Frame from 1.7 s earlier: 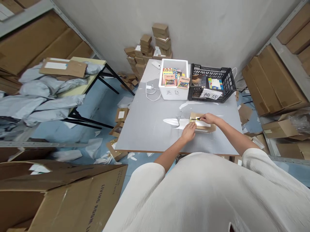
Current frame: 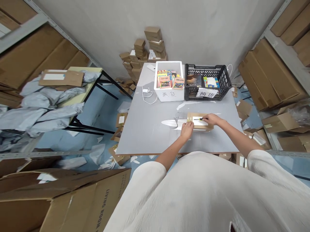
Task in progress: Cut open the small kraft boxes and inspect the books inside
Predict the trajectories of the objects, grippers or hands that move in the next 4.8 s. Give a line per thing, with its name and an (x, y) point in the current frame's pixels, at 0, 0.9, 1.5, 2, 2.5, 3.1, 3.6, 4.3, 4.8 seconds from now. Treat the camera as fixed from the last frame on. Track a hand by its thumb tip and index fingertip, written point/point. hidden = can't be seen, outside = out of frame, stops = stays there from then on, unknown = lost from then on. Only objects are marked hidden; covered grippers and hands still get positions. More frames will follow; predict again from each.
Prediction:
black and yellow utility knife: (204, 119) (199, 119) (208, 120) (222, 121) (222, 124) (218, 121) (222, 127) (220, 126) (218, 126)
left hand: (192, 127)/(194, 124) (192, 127)/(194, 124) (192, 127)/(194, 124) (194, 128)/(196, 124) (205, 128)/(205, 121) (203, 129)/(204, 122) (203, 129)/(204, 122) (202, 121)/(205, 114) (203, 121)/(205, 114)
right hand: (203, 119)/(204, 123) (199, 119)/(200, 121) (209, 120)/(211, 122) (224, 121)/(227, 125) (222, 124)/(224, 127) (219, 123)/(219, 124) (220, 128)/(220, 131) (221, 127)/(218, 125) (220, 128)/(216, 124)

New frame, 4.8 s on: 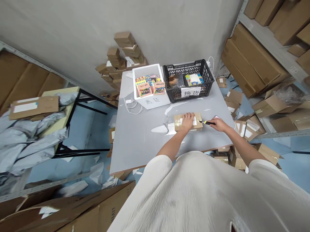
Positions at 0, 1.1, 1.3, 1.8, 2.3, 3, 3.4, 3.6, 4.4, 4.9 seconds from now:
black and yellow utility knife: (208, 123) (213, 117) (209, 115) (193, 114) (196, 121) (201, 121) (202, 122) (204, 124) (202, 123) (205, 128)
left hand: (191, 121)/(193, 113) (191, 122)/(193, 115) (192, 123)/(192, 117) (186, 130)/(186, 127) (183, 123)/(183, 119) (187, 131)/(192, 121) (190, 133)/(193, 125) (190, 133)/(193, 124) (190, 134)/(193, 126) (190, 134)/(193, 127)
right hand: (210, 125)/(206, 122) (214, 119)/(212, 114) (210, 117)/(209, 113) (195, 117)/(194, 114) (197, 124)/(197, 122) (198, 121)/(200, 120) (201, 122)/(203, 126) (204, 125)/(205, 125) (204, 124)/(204, 125) (204, 129)/(208, 131)

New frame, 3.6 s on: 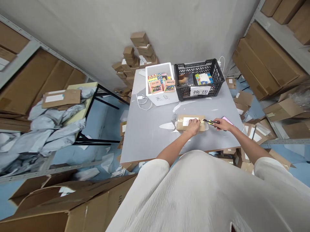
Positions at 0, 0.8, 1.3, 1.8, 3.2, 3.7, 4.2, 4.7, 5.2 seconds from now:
black and yellow utility knife: (211, 123) (210, 123) (214, 129) (215, 131) (215, 125) (211, 127) (220, 121) (217, 121) (217, 123)
left hand: (197, 132)/(200, 123) (197, 132)/(200, 125) (196, 132)/(200, 125) (197, 133)/(201, 125) (196, 122)/(199, 116) (198, 123)/(200, 116) (197, 124)/(198, 116) (188, 127)/(188, 120) (185, 128)/(179, 121)
right hand: (211, 124)/(212, 124) (212, 123)/(211, 124) (212, 129)/(215, 131) (213, 130)/(215, 132) (216, 125)/(214, 125) (212, 130)/(209, 126) (220, 126)/(219, 121) (214, 128)/(215, 126) (211, 124)/(211, 121)

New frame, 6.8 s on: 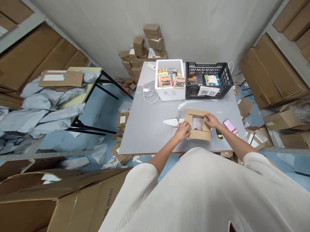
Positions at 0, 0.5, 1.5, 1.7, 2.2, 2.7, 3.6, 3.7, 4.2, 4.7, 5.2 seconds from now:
small kraft box: (198, 124) (197, 125) (198, 123) (198, 124) (197, 125) (197, 124) (197, 124) (197, 124) (194, 125) (186, 123) (186, 123)
translucent white wrapping bag: (197, 123) (197, 123) (197, 123) (197, 123) (197, 123) (195, 124) (191, 125) (191, 125) (188, 128) (205, 98) (209, 120)
small pink book: hidden hidden hidden hidden hidden hidden hidden hidden hidden (201, 108) (210, 129)
left hand: (189, 133)/(191, 129) (189, 134)/(193, 123) (187, 131)/(185, 115) (188, 131)/(187, 117) (190, 134)/(191, 116) (191, 135)/(189, 116) (191, 135)/(188, 116) (190, 135)/(188, 116) (183, 136)/(183, 126) (176, 134)/(176, 125) (176, 134)/(176, 127)
right hand: (206, 121)/(204, 116) (202, 124)/(203, 115) (215, 127)/(213, 122) (215, 127)/(213, 122) (206, 123)/(203, 121) unknown

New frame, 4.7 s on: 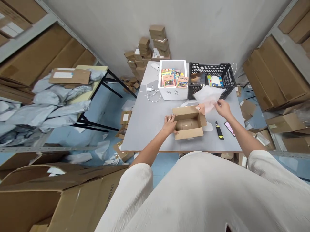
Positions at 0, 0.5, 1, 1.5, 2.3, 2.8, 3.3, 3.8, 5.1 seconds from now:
small kraft box: (187, 122) (186, 122) (185, 123) (187, 122) (182, 114) (159, 112) (160, 116) (157, 116) (157, 116)
translucent white wrapping bag: (207, 98) (210, 121) (206, 123) (206, 118) (206, 118) (206, 118) (206, 118) (206, 118) (205, 116)
small pink book: (202, 108) (211, 130) (207, 133) (207, 130) stops
left hand: (178, 133)/(178, 124) (177, 133)/(177, 126) (177, 133)/(179, 125) (174, 124)/(168, 114) (175, 132)/(171, 116) (153, 125)/(145, 114) (153, 127)/(155, 121) (178, 123)/(182, 119) (206, 122)/(207, 116)
right hand: (215, 104)/(214, 106) (217, 124)/(216, 124) (212, 125)/(211, 122) (207, 129)/(199, 120) (199, 125)/(194, 115) (171, 119)/(171, 111) (172, 116)/(174, 115) (193, 119)/(192, 116) (209, 120)/(208, 120)

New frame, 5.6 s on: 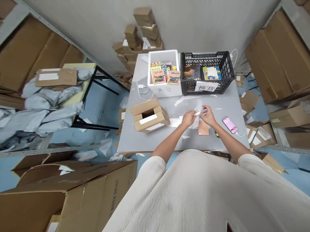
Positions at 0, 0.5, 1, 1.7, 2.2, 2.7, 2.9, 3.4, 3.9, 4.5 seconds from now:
translucent white wrapping bag: (198, 113) (181, 111) (148, 104) (150, 113) (147, 112) stops
small pink book: (203, 128) (203, 128) (203, 128) (203, 128) (203, 128) (201, 130) (202, 128) (203, 127) (203, 125) (198, 124)
left hand: (195, 116)/(197, 114) (177, 114)/(180, 111) (148, 113)/(149, 112) (149, 120)/(152, 117) (150, 119)/(154, 114) (184, 118)/(189, 115) (193, 122)/(197, 120) (199, 131)/(199, 126) (198, 125)/(199, 125) (192, 130)/(193, 125)
right hand: (199, 115)/(200, 107) (180, 114)/(180, 112) (152, 111)/(151, 110) (156, 118)/(152, 116) (158, 115)/(156, 114) (198, 119)/(196, 117) (207, 125)/(205, 123) (208, 129)/(206, 126) (209, 121)/(206, 123) (203, 127)/(202, 126)

